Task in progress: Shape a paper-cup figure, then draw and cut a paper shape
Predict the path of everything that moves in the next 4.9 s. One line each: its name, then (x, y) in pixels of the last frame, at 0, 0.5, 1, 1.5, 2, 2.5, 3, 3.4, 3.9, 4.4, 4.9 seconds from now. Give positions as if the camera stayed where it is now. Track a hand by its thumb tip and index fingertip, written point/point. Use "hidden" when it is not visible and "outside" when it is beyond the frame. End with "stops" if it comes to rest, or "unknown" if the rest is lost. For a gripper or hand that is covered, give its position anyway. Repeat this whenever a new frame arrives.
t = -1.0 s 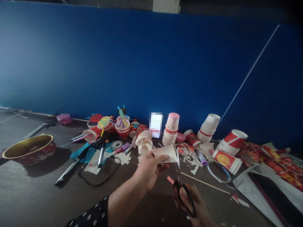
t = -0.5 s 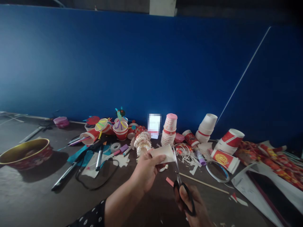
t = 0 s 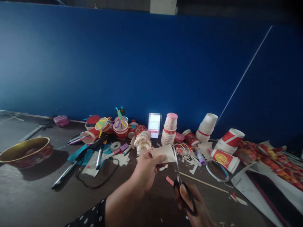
white paper piece: (164, 154) (165, 154) (164, 154) (162, 154) (164, 158) (163, 158) (165, 160) stops
left hand: (167, 155)/(163, 150) (167, 156)/(164, 151) (167, 155)/(163, 151) (164, 150)/(163, 150) (169, 154)/(167, 153) (167, 154)/(166, 153) (169, 156)/(168, 155) (169, 156)/(167, 155) stops

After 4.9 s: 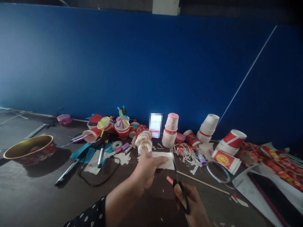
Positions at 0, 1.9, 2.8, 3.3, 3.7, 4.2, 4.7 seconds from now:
black-handled scissors: (178, 182) (190, 175) (181, 180) stops
white paper piece: (164, 160) (172, 181) (167, 158) stops
left hand: (169, 158)/(165, 154) (175, 182)/(172, 181) (171, 157)/(170, 157) stops
right hand: (176, 185)/(178, 201) (178, 180)/(179, 184) (176, 182)/(176, 192) (180, 186)/(178, 191) (181, 186)/(180, 195) (181, 186)/(182, 199) (180, 186)/(183, 201)

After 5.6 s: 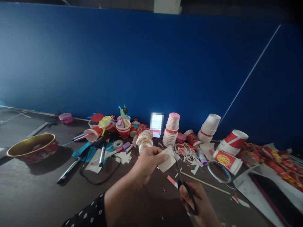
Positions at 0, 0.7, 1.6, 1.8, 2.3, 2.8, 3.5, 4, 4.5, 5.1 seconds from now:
black-handled scissors: (182, 180) (182, 182) (183, 185) (184, 185) (183, 184) (183, 187) (183, 187) (184, 185) (185, 183) (186, 178)
white paper piece: (167, 159) (169, 161) (174, 168) (177, 169) (172, 167) (175, 170) (179, 170) (179, 170) (175, 168) (166, 158)
left hand: (171, 154)/(167, 158) (173, 158)/(167, 162) (176, 164)/(169, 164) (176, 165)/(168, 165) (174, 162)/(167, 165) (175, 164)/(167, 169) (177, 165)/(170, 169) (177, 165)/(170, 169) (176, 163)/(168, 166) (170, 159)/(169, 156)
right hand: (180, 186)/(184, 201) (182, 187)/(181, 198) (182, 189)/(180, 201) (182, 189)/(180, 202) (185, 189)/(183, 200) (184, 189)/(183, 203) (181, 191)/(178, 195) unknown

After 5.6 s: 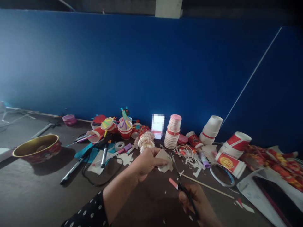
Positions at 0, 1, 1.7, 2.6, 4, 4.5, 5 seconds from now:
white paper piece: (164, 160) (162, 151) (164, 149) stops
left hand: (169, 163)/(168, 160) (168, 157)/(167, 151) (164, 158)/(164, 151) (161, 158)/(162, 153) (171, 155)/(170, 151) (169, 154)/(168, 155) (167, 154)/(165, 154)
right hand: (178, 191)/(183, 204) (179, 193)/(180, 202) (185, 192)/(182, 209) (187, 192)/(183, 209) unknown

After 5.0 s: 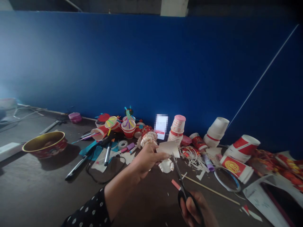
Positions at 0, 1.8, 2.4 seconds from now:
left hand: (171, 155)/(168, 155) (168, 153)/(161, 157) (168, 151)/(160, 157)

